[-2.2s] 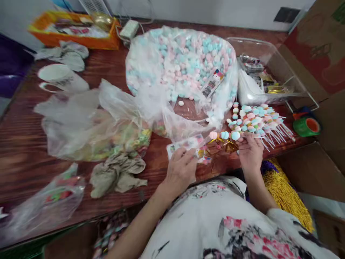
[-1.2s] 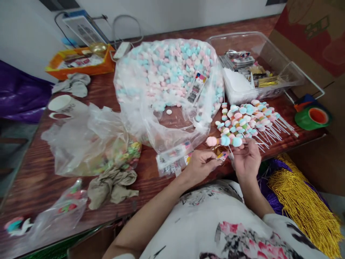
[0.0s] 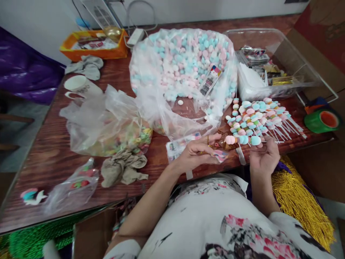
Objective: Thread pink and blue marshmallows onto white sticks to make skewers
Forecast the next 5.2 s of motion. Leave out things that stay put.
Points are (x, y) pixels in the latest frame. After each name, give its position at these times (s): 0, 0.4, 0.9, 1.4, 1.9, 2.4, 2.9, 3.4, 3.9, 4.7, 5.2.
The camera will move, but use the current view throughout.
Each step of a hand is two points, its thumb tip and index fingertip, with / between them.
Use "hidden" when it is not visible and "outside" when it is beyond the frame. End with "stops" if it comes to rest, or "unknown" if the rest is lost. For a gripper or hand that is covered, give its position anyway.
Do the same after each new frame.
pink and blue marshmallow skewer: (250, 140) (245, 145) (216, 151) (206, 149) (202, 159) (202, 151) (203, 150) (198, 153) (194, 154) (203, 145) (200, 153)
clear printed candy wrapper: (218, 155) (199, 160) (189, 149) (189, 156) (193, 170) (194, 161) (194, 166) (193, 161) (191, 159) (188, 155) (190, 162)
gold twist tie: (208, 141) (185, 143) (173, 148) hidden hidden hidden hidden hidden hidden hidden hidden
left hand: (217, 160)/(218, 159) (198, 162)/(198, 162) (190, 161)/(188, 162) (192, 163)/(191, 159) (207, 181)/(203, 172) (202, 165)/(197, 163) (201, 170)/(200, 148) (201, 168)/(194, 142) (202, 163)/(194, 136) (200, 161)/(191, 160) (204, 171)/(195, 167)
right hand: (272, 138)/(268, 141) (269, 136)/(264, 140) (244, 148)/(241, 146) (222, 135)/(218, 139) (216, 148)/(211, 149) (209, 138)/(210, 142) (210, 135)/(215, 142) (203, 143)/(209, 151) (201, 145)/(203, 150) (216, 134)/(216, 136) (210, 144)/(209, 145)

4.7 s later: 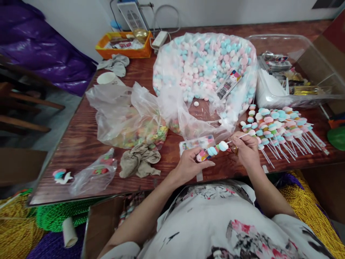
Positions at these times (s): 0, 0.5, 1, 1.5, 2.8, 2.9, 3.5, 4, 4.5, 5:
pink and blue marshmallow skewer: (218, 148) (215, 155) (213, 153) (208, 160) (221, 162) (223, 163) (218, 160) (214, 163) (211, 163) (207, 167)
clear printed candy wrapper: (202, 156) (204, 163) (202, 160) (200, 166) (208, 173) (209, 173) (206, 170) stops
left hand: (214, 164)/(204, 162) (218, 175)/(207, 169) (218, 169)/(211, 160) (216, 178)/(216, 158) (212, 185)/(210, 182) (213, 188)/(208, 184) (215, 186)/(209, 176) (216, 184)/(208, 180) (216, 179)/(206, 176) (217, 181)/(209, 178)
right hand: (233, 138)/(233, 141) (228, 148)/(226, 150) (224, 144)/(225, 149) (217, 152)/(218, 155) (235, 153)/(233, 150) (238, 155)/(235, 152) (229, 151)/(232, 148) (221, 156)/(224, 156) (216, 149)/(220, 154) (209, 157)/(214, 161)

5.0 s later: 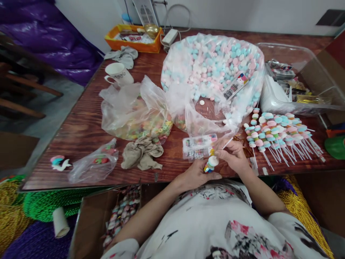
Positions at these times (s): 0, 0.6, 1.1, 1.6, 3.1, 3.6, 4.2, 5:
clear printed candy wrapper: (208, 168) (207, 167) (206, 167) (207, 171) (203, 166) (204, 166) (205, 169) (204, 179)
left hand: (220, 177)/(212, 175) (222, 176)/(218, 167) (220, 179)/(209, 174) (218, 186)/(217, 167) (219, 172)/(210, 168) (220, 174)/(210, 170) (222, 182)/(209, 173) (220, 174)/(214, 175)
right hand: (216, 153)/(220, 157) (212, 156)/(215, 160) (220, 156)/(221, 159) (217, 161)/(217, 165) (218, 152)/(219, 158) (214, 153)/(215, 156) (214, 151)/(217, 156) (213, 154)/(216, 159)

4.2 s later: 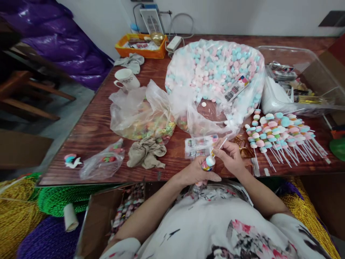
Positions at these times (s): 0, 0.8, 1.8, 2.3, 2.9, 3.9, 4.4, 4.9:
pink and blue marshmallow skewer: (209, 163) (211, 165) (211, 165) (206, 167) (204, 172) (204, 156) (208, 168) (205, 164)
clear printed candy wrapper: (205, 168) (204, 177) (209, 171) (205, 169) (201, 178) (201, 160) (206, 173) (204, 170)
left hand: (222, 180)/(210, 172) (219, 173)/(215, 174) (222, 181)/(215, 174) (222, 177)/(214, 173) (218, 171)/(217, 164) (205, 152)/(205, 154) (211, 162)/(207, 167) (206, 155)/(204, 159)
right hand: (215, 150)/(217, 155) (213, 153)/(216, 158) (214, 154)/(212, 157) (210, 156)/(209, 151) (211, 157)/(212, 161) (214, 147)/(210, 151) (209, 146)/(207, 153) (209, 156)/(208, 159)

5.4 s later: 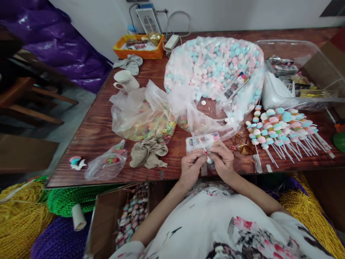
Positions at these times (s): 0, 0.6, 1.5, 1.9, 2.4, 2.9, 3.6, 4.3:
pink and blue marshmallow skewer: (209, 160) (211, 158) (202, 174) (198, 175) (195, 176) (203, 170) (206, 169) (209, 168)
clear printed candy wrapper: (210, 163) (211, 162) (198, 176) (195, 177) (191, 178) hidden hidden (205, 172)
left hand: (206, 158)/(207, 158) (211, 156)/(215, 153) (210, 168)/(209, 175) (202, 164)/(201, 170) (204, 171)/(202, 178) (206, 171)/(208, 170) unknown
right hand: (209, 153)/(206, 153) (212, 150)/(208, 149) (213, 164)/(207, 168) (208, 158)/(210, 164) (210, 170)/(203, 173) (213, 167)/(212, 168) (255, 161)/(255, 160) (223, 160)/(218, 160)

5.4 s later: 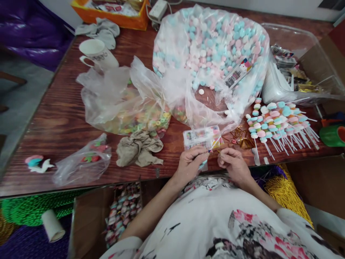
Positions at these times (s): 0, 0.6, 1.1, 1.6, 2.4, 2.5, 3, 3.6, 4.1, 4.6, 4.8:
pink and blue marshmallow skewer: (203, 163) (205, 163) (207, 161) (215, 171) (204, 194) (203, 194) (202, 198) (202, 197) (200, 196) (196, 174) (217, 200)
clear printed candy wrapper: (202, 166) (204, 166) hidden hidden (199, 192) (198, 193) (198, 196) (198, 196) (197, 194) (195, 174) (217, 202)
gold twist tie: (217, 146) (209, 152) (202, 157) (206, 166) (213, 183) (213, 182) (212, 188) hidden hidden hidden hidden
right hand: (222, 156)/(222, 158) (213, 156)/(204, 153) (214, 159)/(217, 160) (218, 172)/(223, 172) (225, 196)/(219, 194) (224, 195)/(219, 195) (220, 200)/(217, 198) (219, 198)/(217, 197) (217, 198)/(213, 198) (210, 176)/(212, 176) (208, 155)/(209, 156)

